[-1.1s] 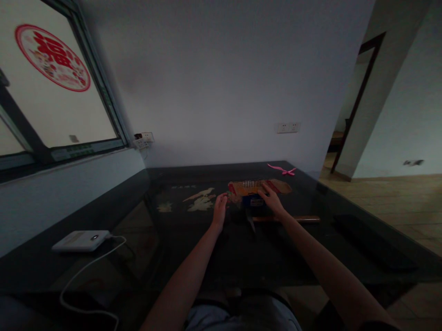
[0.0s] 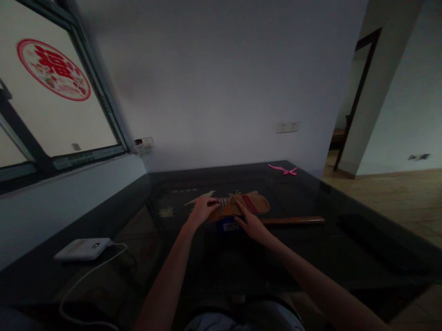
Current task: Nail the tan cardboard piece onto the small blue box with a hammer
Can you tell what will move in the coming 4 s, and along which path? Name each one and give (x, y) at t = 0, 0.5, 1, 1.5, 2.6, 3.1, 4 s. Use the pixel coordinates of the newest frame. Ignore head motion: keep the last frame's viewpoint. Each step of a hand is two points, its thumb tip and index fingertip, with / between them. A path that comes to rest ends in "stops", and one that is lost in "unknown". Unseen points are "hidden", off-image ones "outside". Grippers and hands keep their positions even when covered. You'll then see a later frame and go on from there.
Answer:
small blue box: (228, 224) (231, 225) (218, 226) stops
left hand: (219, 205)/(222, 205) (222, 206)/(221, 207) (221, 206)/(221, 208) (221, 205)/(220, 207) (178, 226)/(179, 226) (182, 229)/(182, 229) (178, 226)/(181, 224)
right hand: (235, 217)/(237, 200) (242, 208)/(238, 202) (235, 205)/(232, 205) (234, 195)/(235, 200) (236, 196)/(239, 201) (213, 219)/(213, 220) (185, 229)/(185, 227)

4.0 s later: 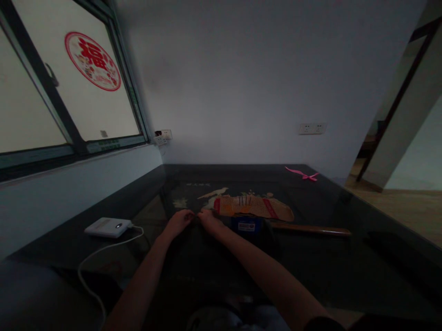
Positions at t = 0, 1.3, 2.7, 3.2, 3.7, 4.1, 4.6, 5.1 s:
left hand: (192, 218)/(195, 216) (213, 201)/(216, 199) (194, 205)/(195, 205) (187, 218)/(186, 220) stops
right hand: (200, 222)/(199, 220) (251, 213)/(245, 214) (228, 218)/(226, 222) (205, 219)/(202, 221) (198, 223)/(198, 218) (201, 218)/(200, 220) (203, 221)/(201, 221) (232, 256)/(227, 258)

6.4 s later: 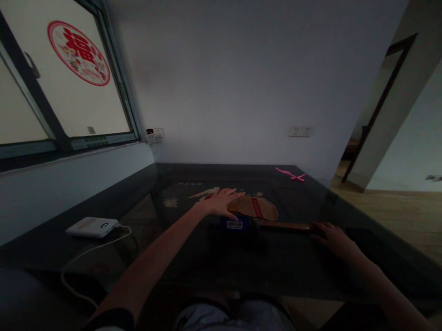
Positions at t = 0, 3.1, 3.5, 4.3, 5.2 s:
tan cardboard piece: (240, 205) (182, 188) stops
small blue box: (234, 223) (183, 200) stops
wooden-handled hammer: (290, 226) (209, 200) stops
left hand: (235, 221)/(242, 195) (230, 199)/(234, 199) (230, 202)/(233, 201) (234, 203)/(240, 198) (239, 208)/(250, 206)

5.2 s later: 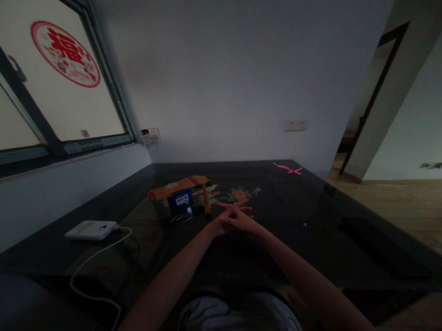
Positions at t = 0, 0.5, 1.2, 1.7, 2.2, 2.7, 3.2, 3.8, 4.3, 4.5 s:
left hand: (236, 203)/(247, 202) (237, 205)/(247, 210) stops
right hand: (221, 219)/(216, 204) (220, 217)/(217, 215) stops

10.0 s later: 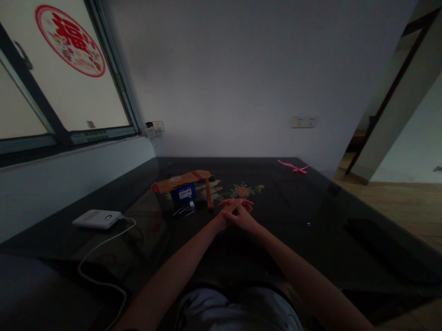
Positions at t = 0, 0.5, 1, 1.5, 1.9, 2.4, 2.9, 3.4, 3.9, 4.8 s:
tan cardboard piece: (182, 180) (182, 180) (182, 180) (182, 180) (182, 180) (184, 178) (183, 177) (183, 178) (187, 178) (238, 189)
small blue box: (184, 192) (184, 192) (184, 192) (184, 192) (184, 192) (182, 192) (182, 192) (182, 192) (186, 192) (231, 204)
wooden-handled hammer: (209, 191) (209, 191) (209, 191) (209, 191) (209, 191) (209, 191) (207, 186) (208, 184) (234, 188) (278, 211)
left hand: (241, 201)/(250, 205) (242, 200)/(249, 194) (238, 196)/(236, 186) (219, 183)/(218, 175) (181, 174)/(177, 169) (184, 181)/(178, 177) (186, 182)/(178, 177) (188, 188)/(178, 176) (190, 190)/(181, 175) (232, 207)/(229, 182)
right hand: (222, 212)/(220, 206) (223, 212)/(221, 199) (223, 209)/(224, 193) (229, 204)/(228, 194) (225, 208)/(225, 200) (215, 207)/(215, 200) (202, 195)/(204, 191) (210, 192)/(207, 190) (240, 202)/(234, 190) (283, 226)/(277, 210)

